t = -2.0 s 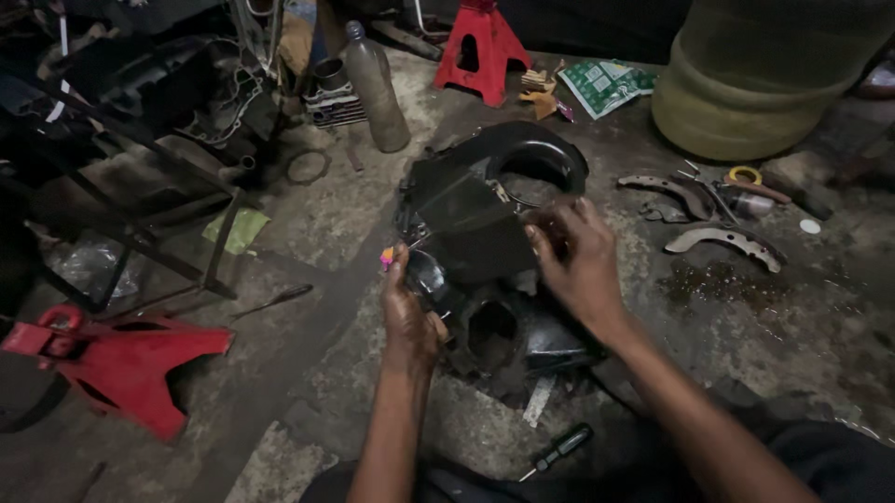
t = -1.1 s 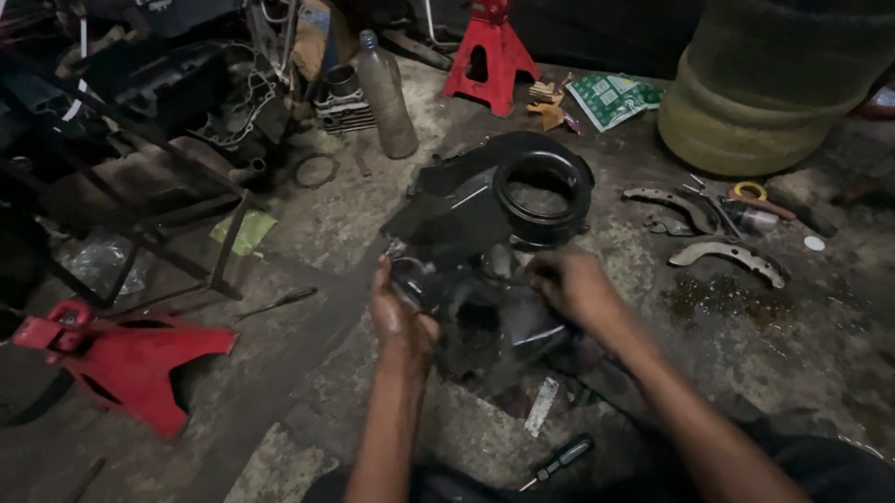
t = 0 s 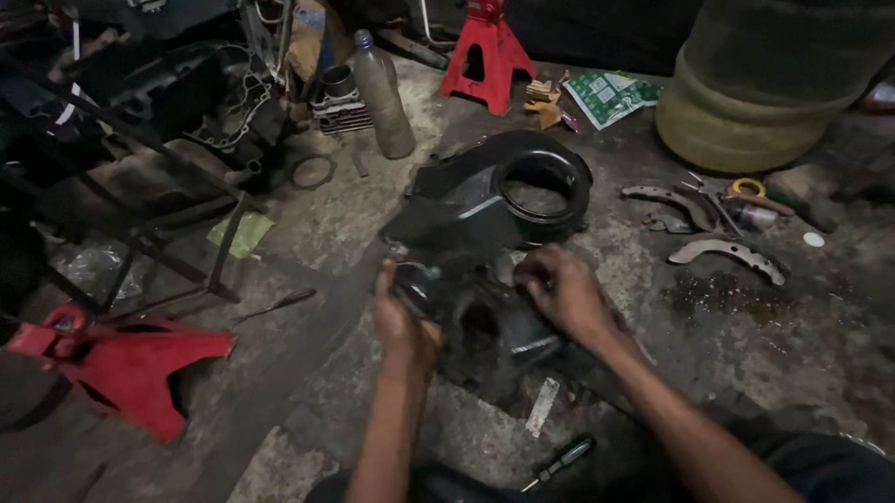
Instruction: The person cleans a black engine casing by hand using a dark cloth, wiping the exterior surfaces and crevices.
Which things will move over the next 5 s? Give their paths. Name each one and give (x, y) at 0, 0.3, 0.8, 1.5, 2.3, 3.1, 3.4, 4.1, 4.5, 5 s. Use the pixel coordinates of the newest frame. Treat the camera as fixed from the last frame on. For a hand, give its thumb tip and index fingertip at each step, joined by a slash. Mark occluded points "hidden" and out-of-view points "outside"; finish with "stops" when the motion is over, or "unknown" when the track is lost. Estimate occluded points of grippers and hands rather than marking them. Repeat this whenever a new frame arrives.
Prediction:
black angular engine casing: (468, 286) (522, 307) (463, 278) (458, 267) (463, 272) (449, 263) (449, 265) (454, 270) stops
dark grey cloth: (557, 321) (593, 314) (571, 336) (498, 333) (500, 351) (491, 327) (492, 311) (535, 320) (523, 306) (523, 310)
left hand: (389, 256)/(416, 248) (447, 263)/(471, 258) (382, 261)/(401, 249) (394, 260)/(415, 242) (404, 259)/(423, 241) (389, 262)/(405, 246) (391, 266)/(411, 246) (390, 264)/(407, 247) (392, 269)/(416, 251) (392, 268)/(413, 253)
right hand: (534, 284)/(525, 273) (577, 254)/(588, 226) (536, 270)/(529, 256) (487, 323)/(464, 293) (475, 303)/(477, 291) (492, 324)/(466, 298) (501, 316)/(468, 287) (525, 309)/(521, 297) (506, 282)/(507, 260) (521, 280)/(511, 263)

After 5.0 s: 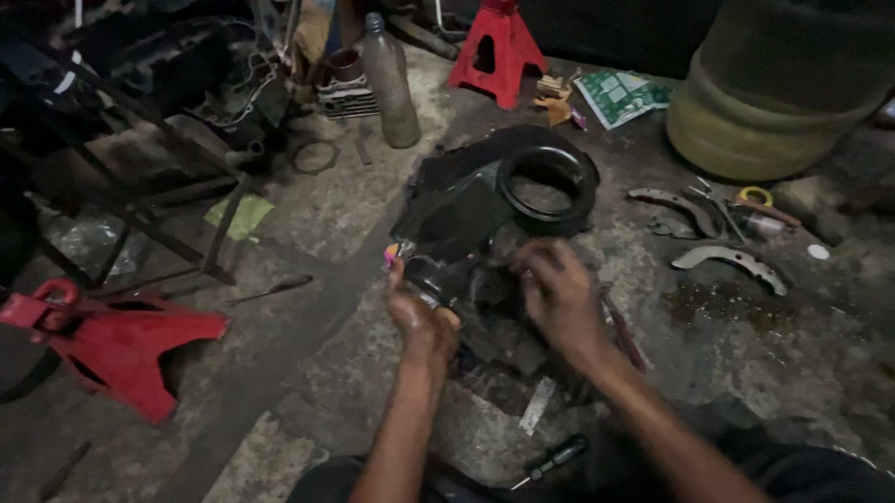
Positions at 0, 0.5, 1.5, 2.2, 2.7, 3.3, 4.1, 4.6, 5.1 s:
black angular engine casing: (464, 263) (459, 262) (457, 258) (452, 250) (458, 251) (454, 253) (430, 229) (423, 234) (418, 234)
dark grey cloth: (529, 307) (512, 315) (508, 321) (536, 323) (546, 319) (528, 338) (525, 339) (516, 341) (518, 344)
left hand: (398, 259)/(419, 244) (394, 267)/(418, 251) (391, 260)/(411, 242) (370, 244)/(394, 231) (382, 241)/(400, 229) (374, 248)/(397, 230) (347, 246)/(367, 224) (336, 266)/(356, 239) (339, 255)/(360, 229)
right hand: (528, 276)/(519, 259) (507, 308)/(498, 287) (495, 301)/(498, 273) (519, 264)/(523, 250) (543, 271)/(538, 253) (500, 305)/(507, 286) (506, 287)/(510, 271) (501, 303)/(506, 266) (493, 311)/(492, 282)

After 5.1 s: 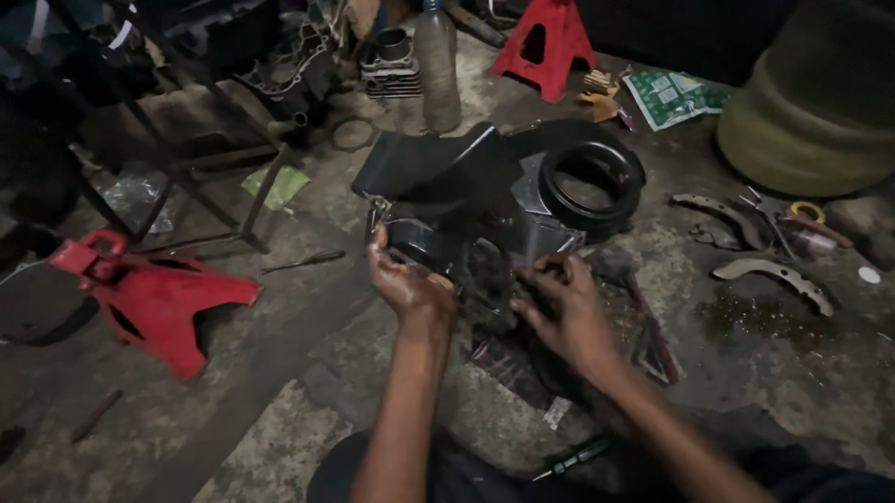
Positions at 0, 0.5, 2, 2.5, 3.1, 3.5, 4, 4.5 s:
black angular engine casing: (454, 221) (473, 220) (455, 222) (452, 219) (476, 213) (493, 220) (460, 221) (466, 224)
dark grey cloth: (545, 342) (561, 348) (573, 340) (564, 341) (554, 336) (545, 349) (528, 352) (523, 346)
left hand: (374, 234)/(396, 211) (393, 226)/(414, 207) (366, 240)/(387, 217) (365, 237)/(386, 215) (406, 227)/(415, 209) (415, 233)/(431, 217) (368, 234)/(393, 212) (392, 236)/(411, 217)
right hand: (523, 306)/(525, 277) (550, 272)/(555, 256) (561, 278)/(561, 259) (552, 296)/(551, 276) (552, 289)/(549, 268) (542, 304)/(538, 290) (520, 316)/(512, 295) (520, 305)/(531, 281)

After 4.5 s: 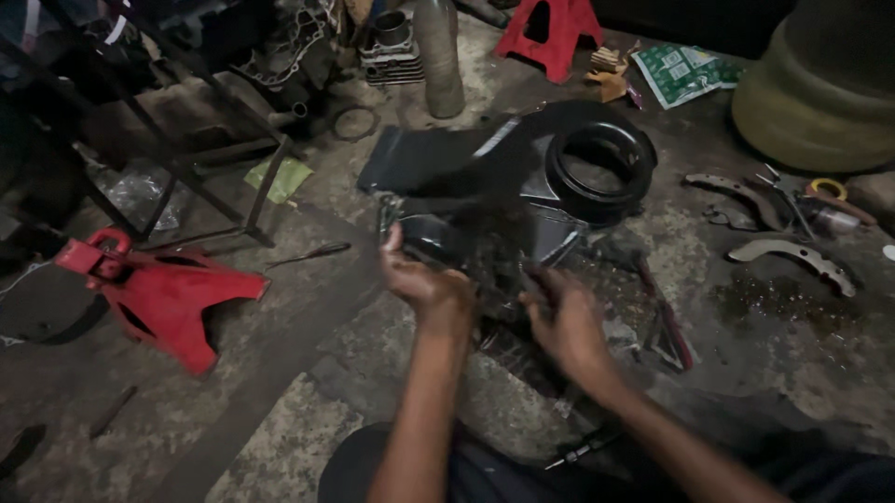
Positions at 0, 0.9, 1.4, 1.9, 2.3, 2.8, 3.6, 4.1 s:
black angular engine casing: (468, 212) (434, 200) (469, 204) (452, 207) (440, 204) (459, 216) (459, 222) (469, 221)
dark grey cloth: (531, 335) (536, 333) (515, 344) (533, 360) (838, 244) outside (894, 323) outside
left hand: (394, 228)/(412, 207) (343, 240)/(363, 212) (407, 232)/(429, 209) (371, 235)/(391, 210) (359, 234)/(378, 209) (376, 229)/(392, 207) (377, 228)/(394, 202) (387, 230)/(403, 209)
right hand: (527, 294)/(538, 269) (541, 296)/(543, 274) (513, 329)/(504, 297) (520, 342)/(501, 315) (772, 238)/(761, 217) outside/(877, 219) outside outside

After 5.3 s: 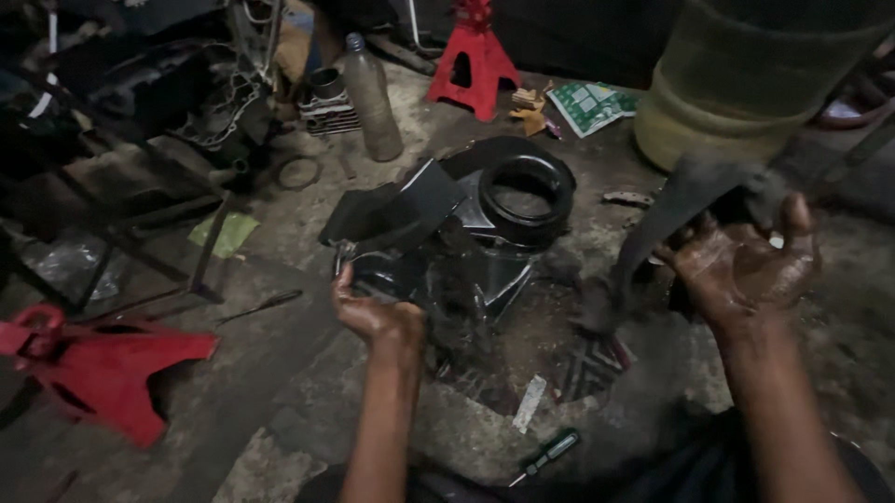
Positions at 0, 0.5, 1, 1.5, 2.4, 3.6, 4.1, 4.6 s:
black angular engine casing: (422, 254) (446, 251) (518, 259) (535, 316) (538, 332) (484, 276) (524, 293) (469, 279)
dark grey cloth: (692, 210) (728, 229) (644, 218) (576, 251) (609, 277) (739, 296) (611, 273) (520, 320)
left hand: (343, 264)/(359, 246) (377, 260)/(390, 242) (483, 245)/(475, 280) (479, 267)/(471, 308) (538, 258)/(516, 258) (407, 237)/(410, 268) (443, 241)/(449, 272) (387, 243)/(402, 268)
right hand: (793, 207)/(720, 197) (746, 205)/(784, 188) (597, 257)/(616, 224) (567, 294)/(564, 294) (623, 201)/(602, 230) (797, 245)/(789, 225) (617, 222)/(640, 173) (518, 312)/(502, 285)

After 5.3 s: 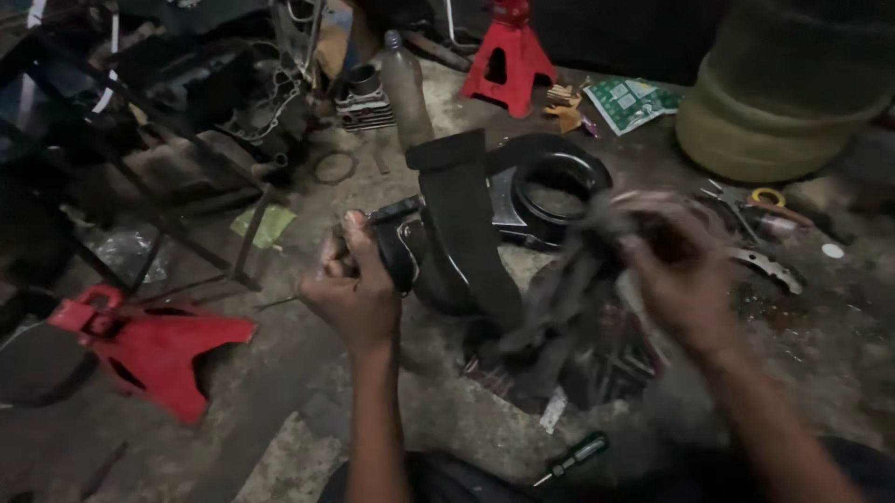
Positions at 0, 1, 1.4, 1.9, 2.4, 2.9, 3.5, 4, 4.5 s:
black angular engine casing: (441, 238) (531, 299) (479, 258) (472, 252) (539, 281) (509, 278) (538, 269) (502, 255) (544, 264)
dark grey cloth: (573, 293) (591, 338) (551, 395) (587, 374) (575, 330) (565, 348) (532, 338) (521, 358) (541, 326)
left hand: (355, 219)/(375, 237) (456, 235)/(461, 263) (395, 230)/(418, 264) (390, 231)/(414, 269) (489, 245)/(499, 269) (444, 246)/(465, 270) (463, 246)/(491, 258) (439, 237)/(467, 253) (482, 244)/(502, 248)
right hand: (627, 247)/(632, 216) (581, 302)/(586, 277) (547, 372)/(531, 352) (582, 351)/(559, 327) (567, 271)/(574, 243) (551, 295)/(540, 261) (520, 294)/(520, 268) (508, 323)/(492, 292) (549, 287)/(549, 263)

